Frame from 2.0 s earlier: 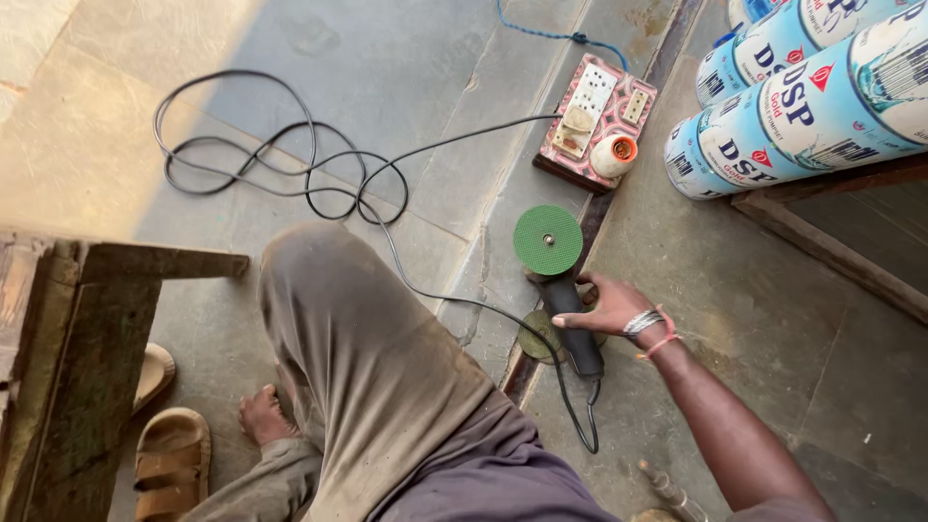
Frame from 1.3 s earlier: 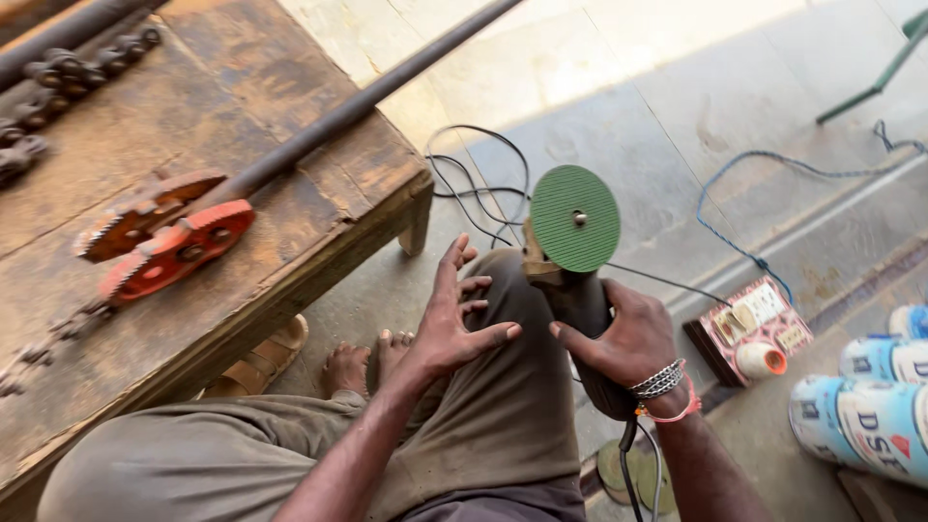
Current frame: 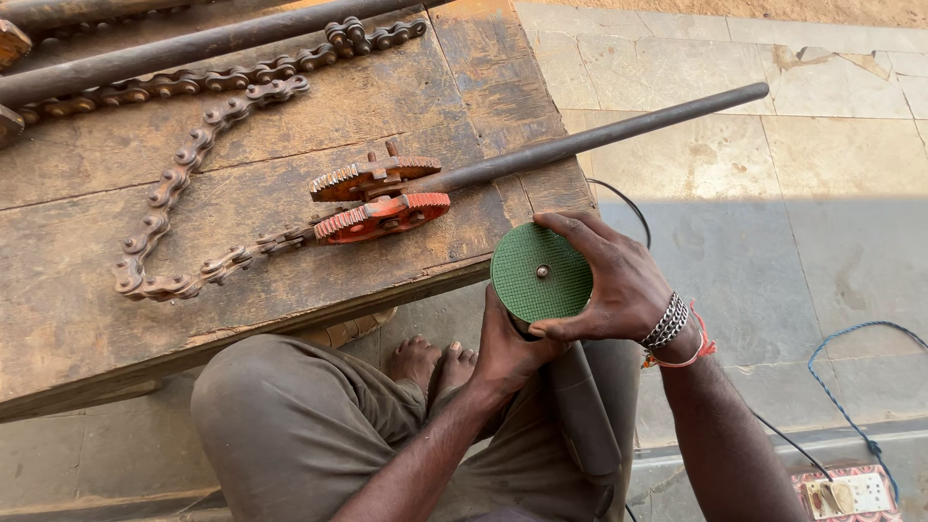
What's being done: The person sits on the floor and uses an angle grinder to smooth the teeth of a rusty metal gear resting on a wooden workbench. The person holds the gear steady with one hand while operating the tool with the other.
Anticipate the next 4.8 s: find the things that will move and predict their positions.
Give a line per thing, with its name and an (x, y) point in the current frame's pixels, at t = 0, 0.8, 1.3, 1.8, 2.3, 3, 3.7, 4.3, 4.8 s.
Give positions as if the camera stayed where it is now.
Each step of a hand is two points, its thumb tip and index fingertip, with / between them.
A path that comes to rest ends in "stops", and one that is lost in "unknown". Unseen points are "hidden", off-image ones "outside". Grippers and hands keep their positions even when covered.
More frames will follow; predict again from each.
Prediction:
small metal lock nut: hidden hidden hidden hidden hidden (636, 304) (599, 284) (558, 270) (553, 268)
right hand: (533, 333)/(538, 214) (527, 331)/(541, 211) (528, 332)/(546, 210) (584, 305)/(607, 214) (658, 366)/(651, 358) (656, 306)/(646, 294) (609, 310)/(596, 266) (557, 288)/(548, 256) (557, 286)/(541, 253)

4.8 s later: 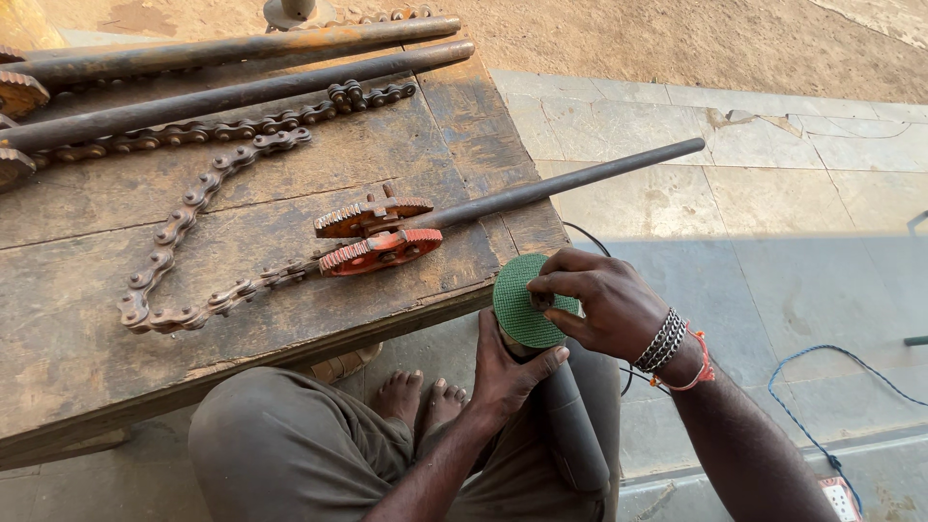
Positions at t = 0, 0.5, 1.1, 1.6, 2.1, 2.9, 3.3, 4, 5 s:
angle grinder with green disc: (552, 374) (551, 373) (552, 372) (555, 371) (553, 370) (553, 369) (553, 368) (563, 381) (607, 384)
small metal lock nut: (541, 299) (539, 296) (539, 294) (542, 296) (540, 296) (540, 295) (539, 295) (575, 307) hidden
left hand: (562, 350)/(519, 306) (559, 349)/(517, 307) (560, 348)/(518, 306) (562, 348)/(518, 307) (562, 346)/(519, 308) (561, 347)/(520, 308) (561, 347)/(518, 304) (581, 357)/(528, 308) (618, 400)/(604, 331)
right hand: (544, 315)/(529, 285) (538, 315)/(534, 285) (532, 309)/(551, 288) (545, 309)/(541, 285) (562, 288)/(555, 271) (560, 311)/(553, 271) (539, 313)/(538, 284) (568, 325)/(580, 284) (669, 366)/(659, 341)

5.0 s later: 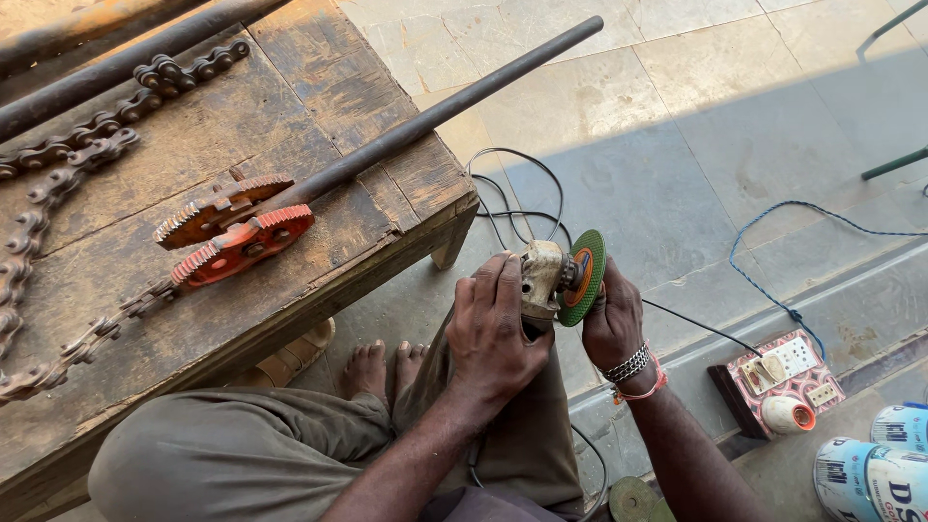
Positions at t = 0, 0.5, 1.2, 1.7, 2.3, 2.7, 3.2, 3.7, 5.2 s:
angle grinder with green disc: (534, 307) (519, 310) (499, 304) (369, 362) (308, 327) (283, 348) (162, 452) (216, 406) (210, 401)
left hand: (548, 320)/(513, 256) (538, 314)/(497, 254) (525, 305)/(478, 247) (407, 316)/(336, 251) (356, 320)/(266, 264) (341, 339)/(232, 277) (236, 409)/(58, 372) (257, 382)/(108, 335) (258, 380)/(119, 336)
right hand: (592, 273)/(582, 250) (566, 283)/(572, 267) (548, 264)/(550, 272) (379, 360)/(323, 237) (337, 313)/(343, 194) (296, 354)/(282, 226) (211, 408)/(202, 304) (243, 330)/(243, 270) (254, 327)/(262, 275)

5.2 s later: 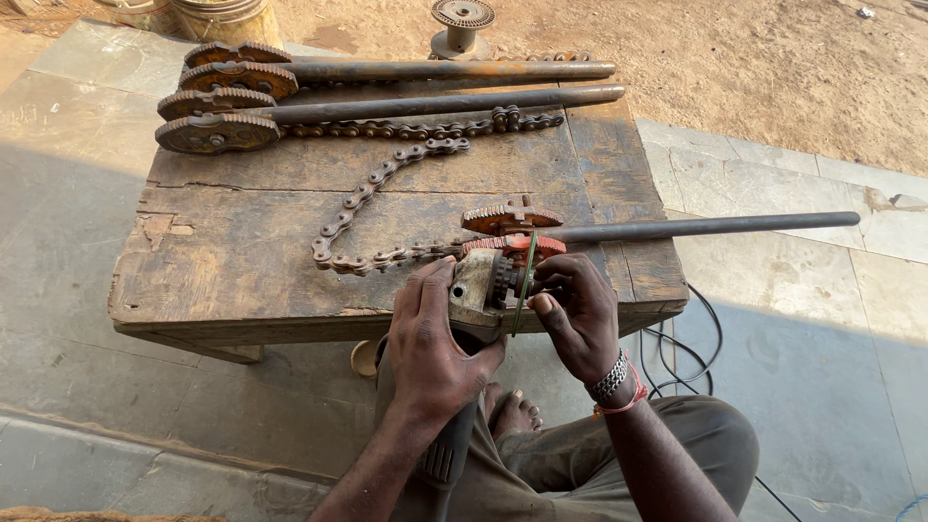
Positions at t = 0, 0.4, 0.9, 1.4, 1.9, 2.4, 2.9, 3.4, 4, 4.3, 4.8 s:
angle grinder with green disc: (471, 331) (453, 358) (439, 356) (431, 351) (423, 352) stops
small metal lock nut: (535, 286) (508, 272) (476, 255) (439, 257) (423, 260) (416, 260) (413, 261) stops
left hand: (499, 334)/(452, 261) (487, 319)/(434, 257) (469, 319)/(438, 266) (446, 320)/(424, 263) (434, 324)/(417, 267) (430, 326)/(414, 273) (427, 326)/(413, 274) (427, 323)/(411, 267) stops
right hand: (536, 294)/(540, 265) (497, 252)/(509, 263) (475, 274)/(471, 244) (452, 276)/(427, 244) (435, 277)/(410, 216) (421, 276)/(402, 213) (419, 283)/(418, 190) (420, 278)/(419, 186) (421, 277)/(408, 185) (419, 279)/(409, 194) (421, 278)/(406, 198)

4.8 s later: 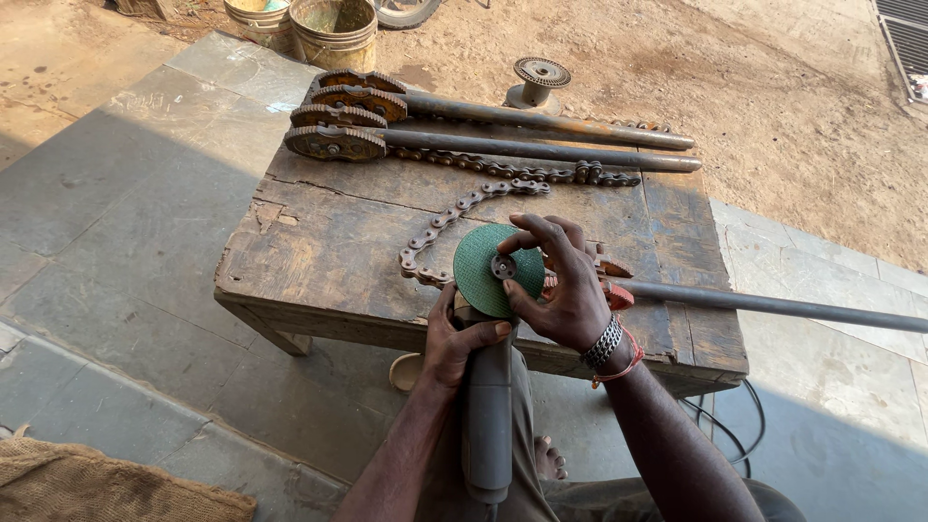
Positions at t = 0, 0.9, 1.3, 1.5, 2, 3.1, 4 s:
small metal lock nut: (503, 267) (502, 266) (501, 266) (499, 265) (499, 266) (552, 256) (492, 268)
right hand: (508, 288)/(517, 213) (506, 286)/(512, 220) (492, 283)/(501, 229) (501, 285)/(497, 236) (486, 280)/(495, 230) (552, 270)/(561, 249) (494, 282)/(474, 262)

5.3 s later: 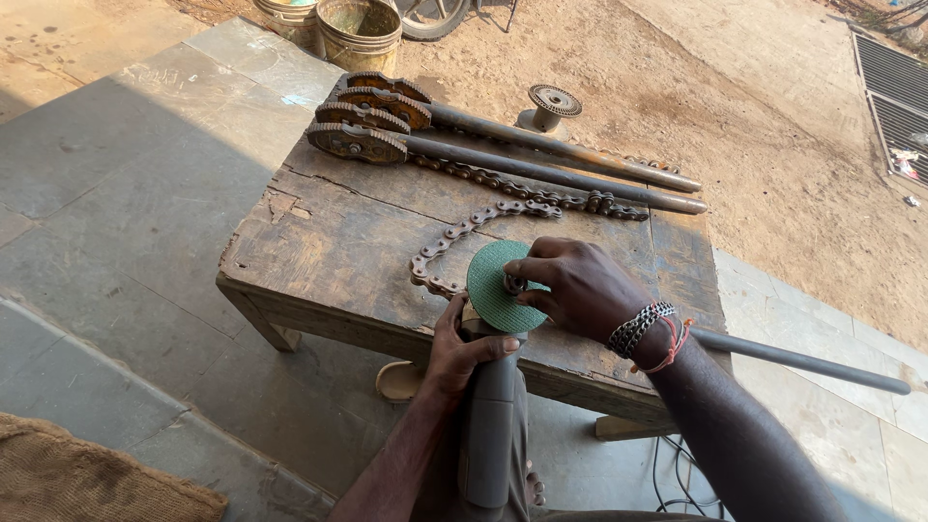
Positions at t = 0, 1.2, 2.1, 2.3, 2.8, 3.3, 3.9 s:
right hand: (517, 304)/(506, 271) (534, 297)/(515, 260) (513, 295)/(511, 272) (514, 292)/(521, 257) (564, 290)/(533, 253) (528, 306)/(524, 261) (508, 292)/(516, 276)

